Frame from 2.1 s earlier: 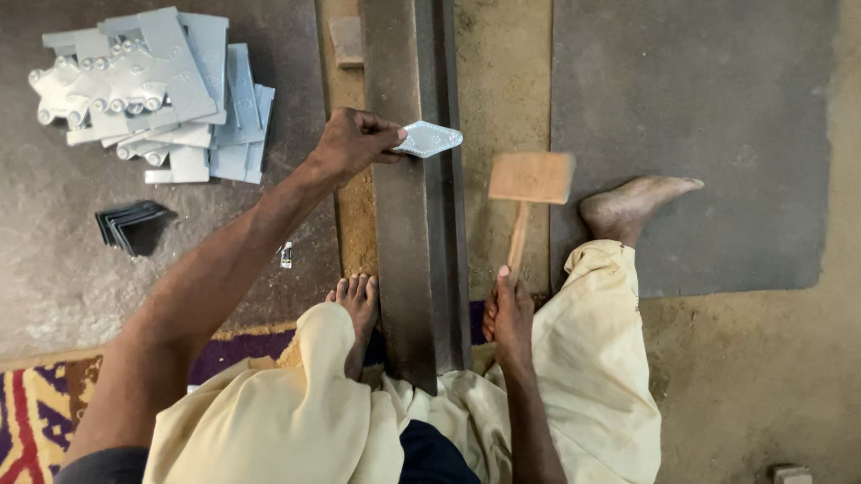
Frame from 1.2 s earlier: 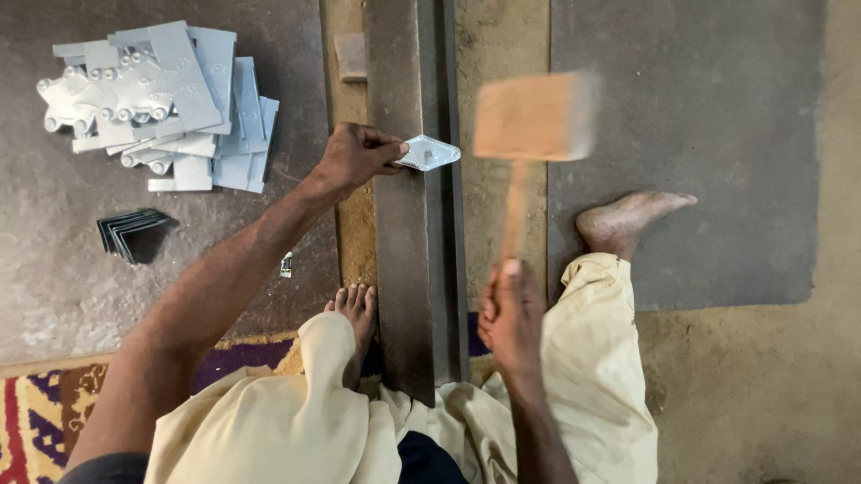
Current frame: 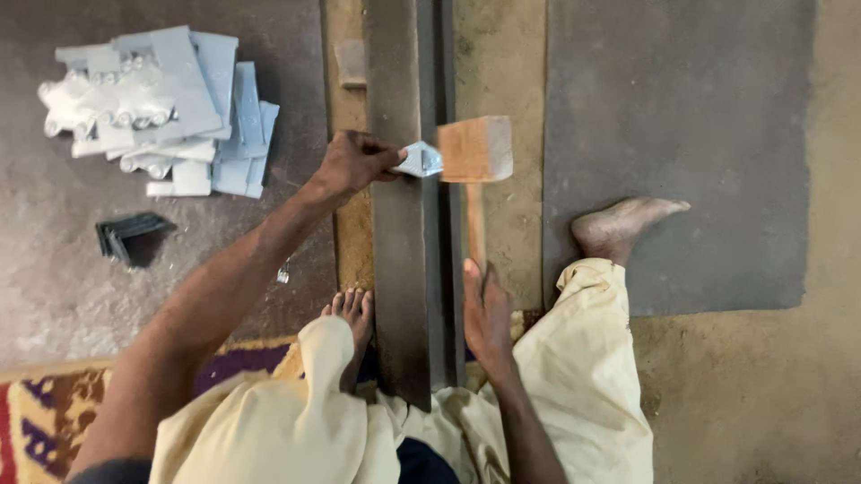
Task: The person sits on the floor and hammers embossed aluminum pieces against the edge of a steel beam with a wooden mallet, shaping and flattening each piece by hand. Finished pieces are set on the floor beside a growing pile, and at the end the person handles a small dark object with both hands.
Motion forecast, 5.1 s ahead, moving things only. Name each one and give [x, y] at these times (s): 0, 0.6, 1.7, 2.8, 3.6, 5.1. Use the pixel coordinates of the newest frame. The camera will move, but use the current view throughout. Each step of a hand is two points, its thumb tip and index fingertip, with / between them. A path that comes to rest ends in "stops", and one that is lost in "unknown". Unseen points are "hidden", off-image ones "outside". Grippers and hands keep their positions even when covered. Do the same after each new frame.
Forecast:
wooden mallet: [474, 153] [709, 182] [579, 128] [512, 207] [761, 167] [512, 228]
diamond-shaped embossed aluminum piece: [420, 160] [428, 161] [422, 163] [419, 153] [425, 153] [84, 199]
left hand: [401, 151]/[397, 154] [410, 159]/[398, 168] [410, 162]/[387, 176] [412, 140]/[404, 158] [414, 150]/[403, 162] [65, 204]/[74, 189]
right hand: [472, 268]/[466, 291] [558, 278]/[517, 282] [521, 252]/[500, 273] [482, 299]/[473, 312] [593, 277]/[548, 275] [484, 301]/[480, 324]

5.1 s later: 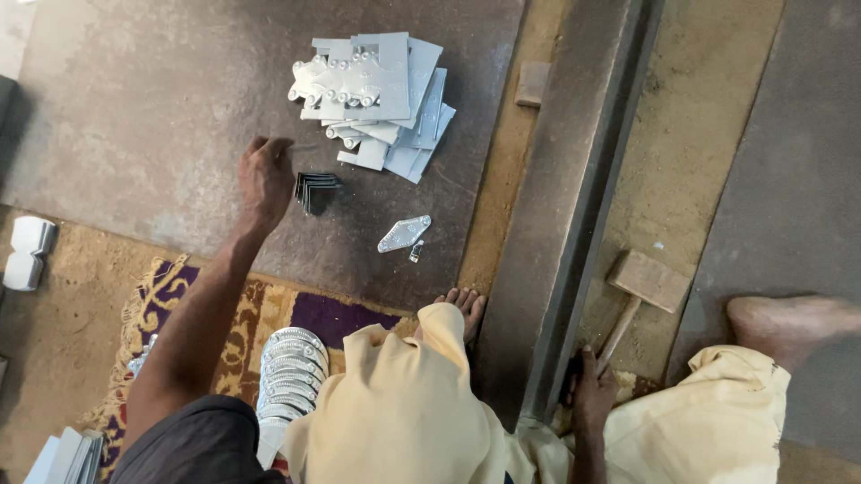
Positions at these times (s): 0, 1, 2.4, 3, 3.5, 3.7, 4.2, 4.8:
diamond-shaped embossed aluminum piece: [404, 234] [409, 226] [507, 260] [493, 264] [501, 260] [507, 269] [564, 181] [575, 183]
diamond-shaped embossed aluminum piece: [404, 235] [409, 227] [503, 259] [480, 258] [426, 218] stops
left hand: [282, 151]/[291, 142] [405, 244]/[390, 213] [498, 260]/[504, 235] [468, 248]/[476, 239] [415, 208]/[400, 180] [480, 231]/[478, 214] [543, 169]/[547, 159] [551, 171]/[547, 172]
right hand: [590, 349]/[578, 370] [584, 350]/[579, 373] [484, 296]/[500, 251] [484, 293]/[491, 267] [488, 288]/[516, 261] [500, 290]/[528, 257] [598, 318]/[619, 318] [594, 349]/[597, 354]

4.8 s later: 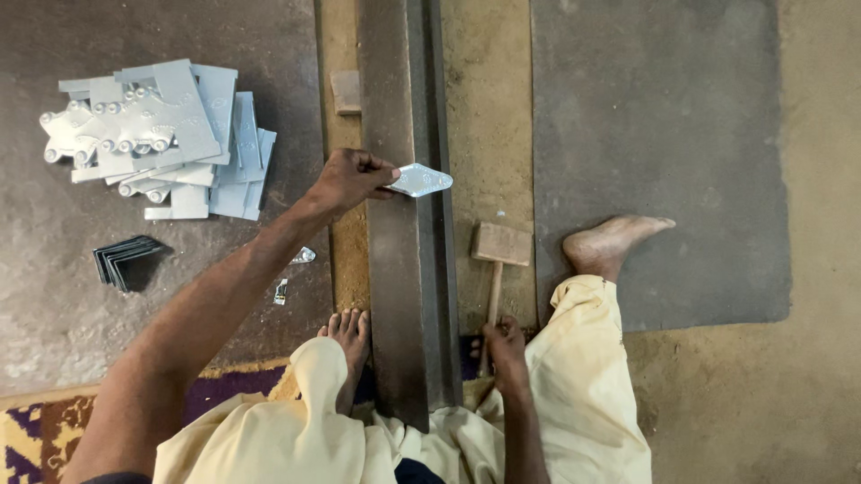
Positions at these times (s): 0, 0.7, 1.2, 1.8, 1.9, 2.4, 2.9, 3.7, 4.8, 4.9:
wooden mallet: [502, 246] [590, 136] [490, 158] [484, 163] [651, 146] [654, 172] [517, 181] [597, 171] [509, 197] [509, 212]
left hand: [394, 174]/[391, 176] [396, 174]/[393, 177] [397, 176]/[394, 178] [394, 176]/[391, 179] [395, 178]/[391, 181] [398, 175]/[394, 178] [403, 177]/[392, 188] [407, 184]/[391, 197] [408, 181]/[398, 187] [410, 166]/[404, 175]
right hand: [483, 320]/[488, 323] [534, 297]/[506, 306] [488, 280]/[474, 303] [482, 278]/[475, 290] [544, 302]/[518, 311] [509, 286]/[500, 305] [499, 290]/[483, 310] [518, 262]/[493, 278] [488, 291]/[479, 314] [489, 304]/[479, 326]

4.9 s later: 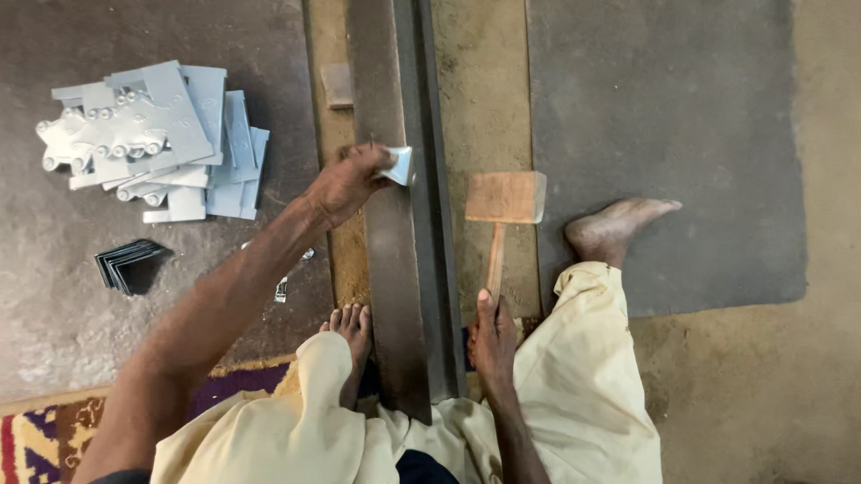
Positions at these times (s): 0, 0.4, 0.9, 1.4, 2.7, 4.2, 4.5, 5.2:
wooden mallet: [504, 200] [506, 226] [702, 205] [474, 176] [500, 248] [500, 251] [500, 251] [498, 240]
diamond-shaped embossed aluminum piece: [400, 165] [408, 171] [411, 171] [411, 171] [66, 266] hidden hidden hidden
diamond-shaped embossed aluminum piece: [281, 250] [281, 250] [281, 250] [281, 250] [281, 250] [287, 251] [317, 217] [409, 167]
left hand: [400, 157]/[395, 167] [410, 173]/[392, 179] [397, 167]/[389, 175] [397, 169]/[392, 177] [55, 272]/[57, 252] [285, 260]/[270, 231] [311, 218]/[308, 199] [387, 162]/[388, 163]
right hand: [486, 294]/[478, 317] [486, 313]/[475, 336] [560, 284]/[524, 286] [471, 270]/[465, 296] [477, 320]/[479, 339] unknown

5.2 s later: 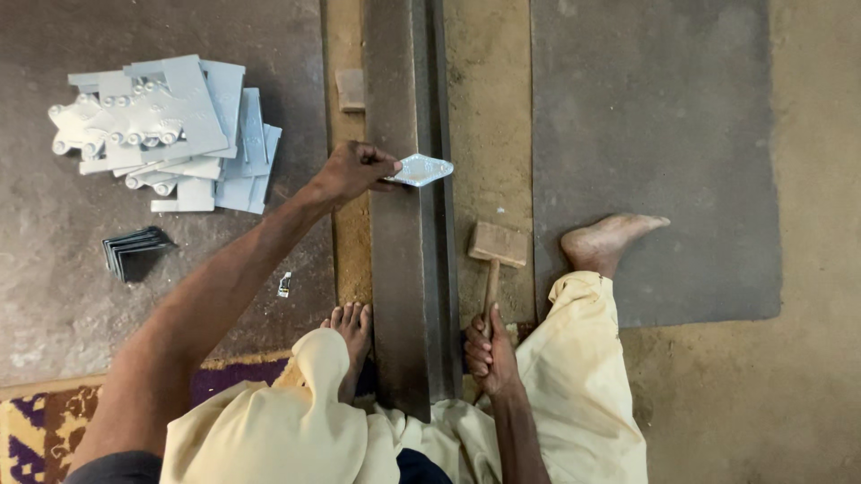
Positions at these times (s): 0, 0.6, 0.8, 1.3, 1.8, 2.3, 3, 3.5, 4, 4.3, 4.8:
wooden mallet: [498, 246] [622, 171] [451, 164] [700, 119] [637, 161] [444, 171] [593, 201] [454, 162] [499, 192] [499, 226] [525, 219]
diamond-shaped embossed aluminum piece: [418, 169] [420, 169] [409, 168] [420, 170] [419, 170] [407, 178] [423, 179] [409, 179] [419, 177] [418, 189] [421, 176]
left hand: [397, 165]/[396, 166] [396, 164]/[394, 167] [397, 164]/[393, 169] [396, 164]/[393, 167] [398, 164]/[394, 167] [397, 173]/[392, 176] [407, 174]/[392, 183] [407, 175]/[397, 179] [408, 173]/[399, 179] [413, 181]/[411, 182] [413, 172]/[402, 182]
right hand: [495, 307]/[479, 327] [512, 294]/[494, 294] [459, 266]/[458, 281] [538, 285]/[515, 293] [507, 268]/[496, 288] [474, 275]/[475, 286] [524, 285]/[491, 295] [491, 255]/[478, 283] [480, 284]/[471, 304] [485, 312]/[475, 337] [508, 312]/[490, 331]

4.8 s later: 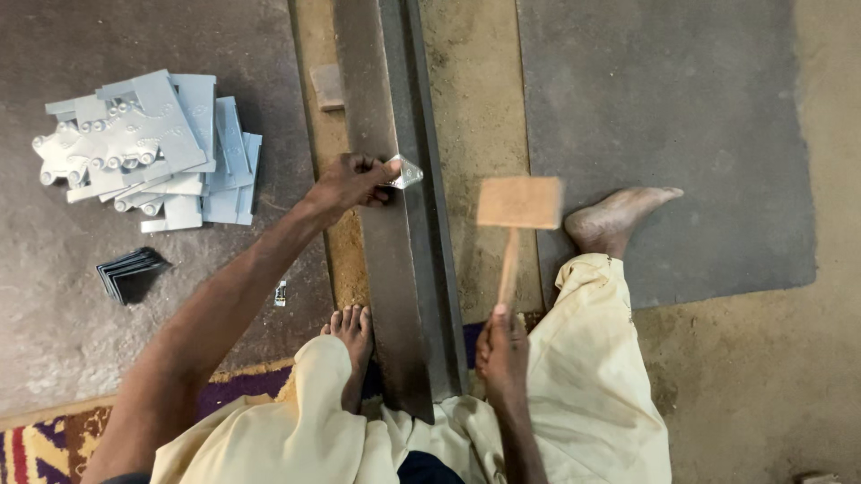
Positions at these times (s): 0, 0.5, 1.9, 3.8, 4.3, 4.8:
wooden mallet: [519, 206] [456, 165] [460, 161] [505, 254] [508, 263] [509, 248]
right hand: [507, 306]/[489, 327] [476, 268]/[466, 292] [473, 281]/[482, 287] [474, 324]/[482, 342] [475, 331]/[480, 346] [474, 332]/[478, 336]

